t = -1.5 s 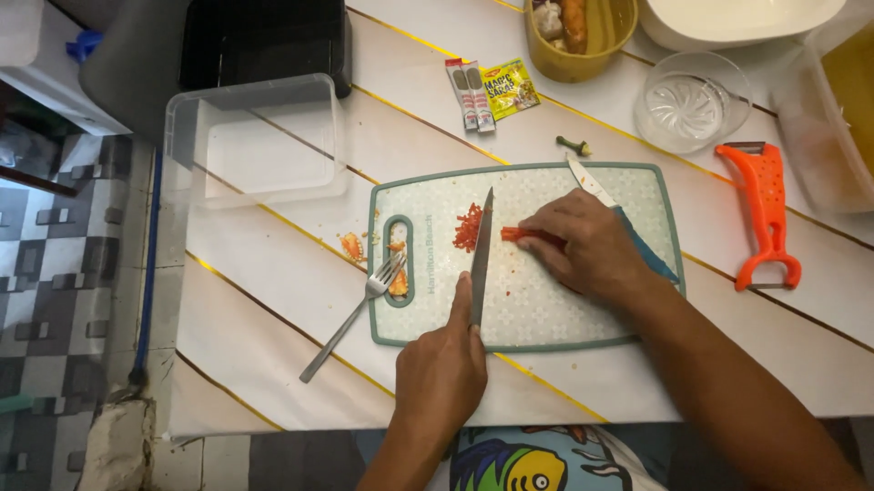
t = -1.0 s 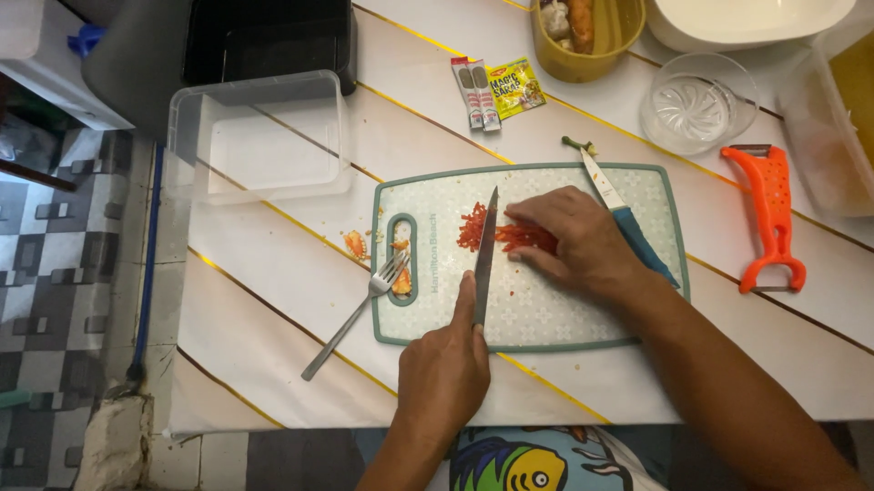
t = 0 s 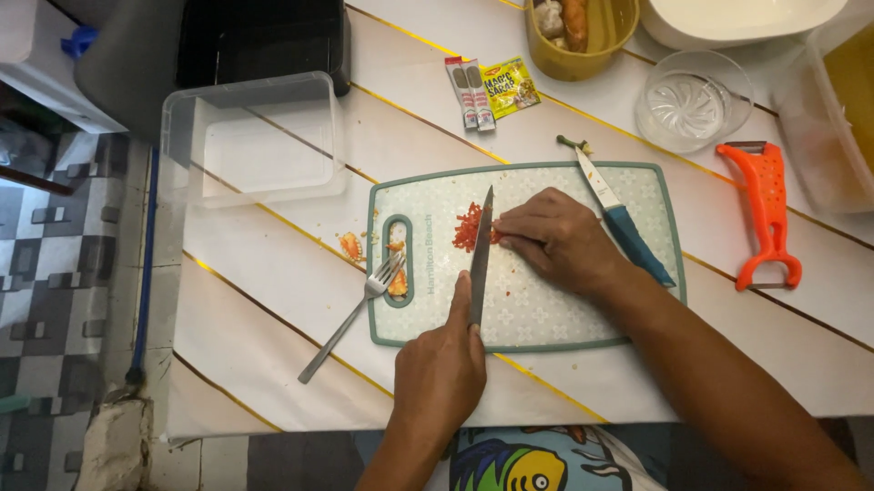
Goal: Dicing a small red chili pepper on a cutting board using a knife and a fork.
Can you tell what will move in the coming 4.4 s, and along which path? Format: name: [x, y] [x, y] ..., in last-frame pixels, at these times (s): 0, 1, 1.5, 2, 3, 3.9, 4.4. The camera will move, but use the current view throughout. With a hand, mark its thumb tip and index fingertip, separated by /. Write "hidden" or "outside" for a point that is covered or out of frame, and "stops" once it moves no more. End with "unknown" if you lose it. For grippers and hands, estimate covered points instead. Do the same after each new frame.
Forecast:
long steel kitchen knife: [479, 271] [485, 273] [483, 264] [491, 265] stops
left hand: [475, 334]/[463, 273] [466, 350]/[470, 279] [471, 336]/[468, 271] [470, 343]/[480, 264] [479, 334]/[479, 270] [480, 335]/[485, 269] [473, 334]/[481, 267]
right hand: [498, 237]/[494, 228] [499, 234]/[500, 231] [502, 235]/[502, 234] [503, 235]/[503, 236] [509, 234]/[504, 235] stops

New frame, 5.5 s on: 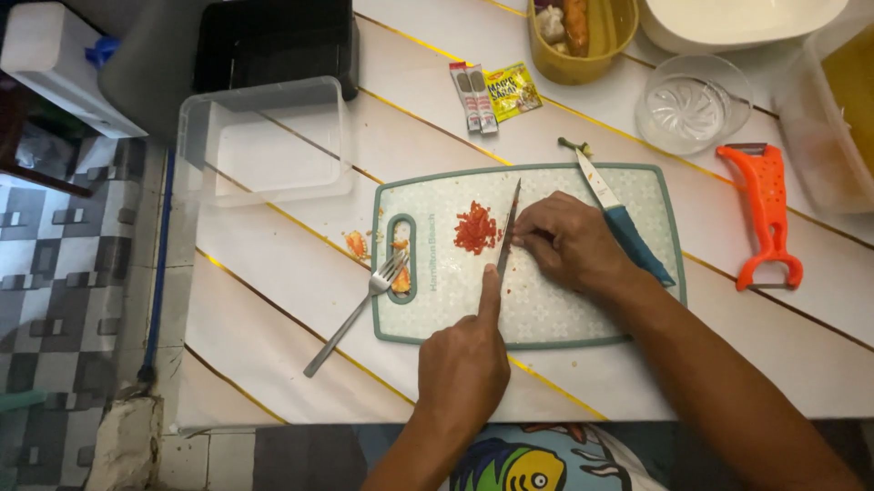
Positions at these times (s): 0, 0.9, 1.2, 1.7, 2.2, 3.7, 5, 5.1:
long steel kitchen knife: [501, 265] [483, 261] [495, 263] [498, 260] [500, 263] [487, 265] stops
left hand: [485, 336]/[490, 271] [476, 321]/[468, 261] [484, 334]/[481, 272] [476, 326]/[487, 258] [485, 331]/[488, 269] [480, 324]/[471, 267] stops
right hand: [514, 237]/[519, 238] [516, 231]/[510, 236] [512, 233]/[509, 233] [515, 232]/[511, 233] [517, 231]/[512, 231] [519, 228]/[513, 217] [500, 234]/[498, 225] [507, 238]/[503, 230]

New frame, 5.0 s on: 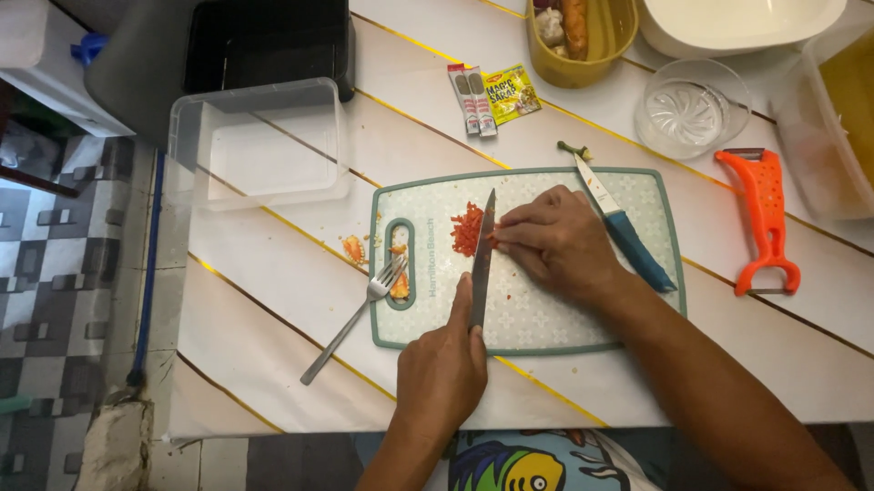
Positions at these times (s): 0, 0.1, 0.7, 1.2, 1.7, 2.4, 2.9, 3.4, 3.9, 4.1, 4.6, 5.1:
left hand: [477, 335]/[464, 276] [477, 335]/[464, 277] [476, 336]/[466, 277] [477, 335]/[464, 276] [475, 335]/[465, 276] [472, 342]/[468, 278] [478, 337]/[462, 278] [479, 342]/[465, 280] [478, 340]/[463, 281] [481, 342]/[463, 279] [474, 337]/[460, 281] [468, 351]/[470, 279]
right hand: [495, 242]/[494, 233] [502, 246]/[498, 239] [495, 260]/[496, 217] [490, 260]/[490, 226] [498, 255]/[498, 220] [496, 245]/[493, 228] [497, 242]/[500, 239] [493, 254]/[491, 218] [497, 252]/[504, 223] [499, 245]/[498, 236] [502, 237]/[504, 243] [500, 237]/[502, 242]

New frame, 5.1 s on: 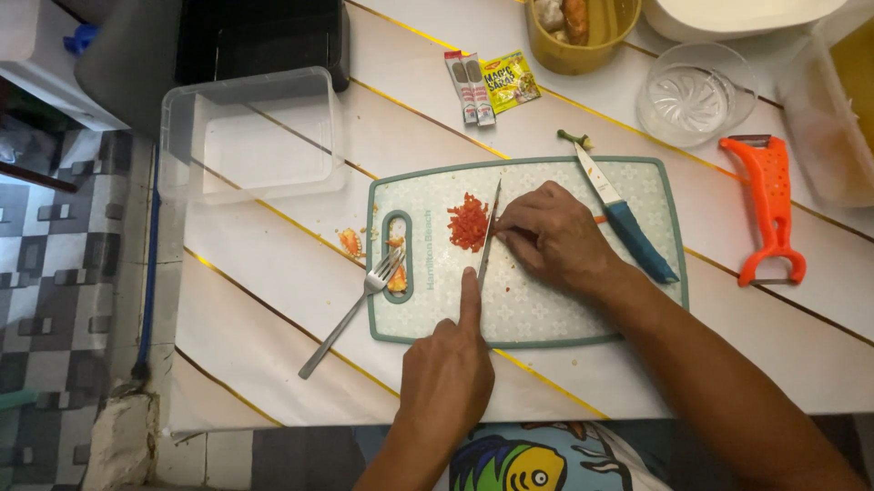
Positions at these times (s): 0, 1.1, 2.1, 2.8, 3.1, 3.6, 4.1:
bunch of red chili strips: [516, 233] [514, 235] [519, 236] [521, 236] [520, 235] [538, 233] [524, 232]
left hand: [466, 344]/[468, 272] [468, 339]/[475, 262] [474, 334]/[477, 262] [474, 344]/[478, 270] [471, 336]/[477, 264] [473, 326]/[462, 271] [469, 323]/[458, 270]
right hand: [499, 229]/[500, 233] [501, 230]/[503, 234] [507, 231]/[504, 234] [505, 231]/[509, 236] [506, 229]/[513, 237] [520, 248]/[522, 206] [505, 233]/[501, 222]

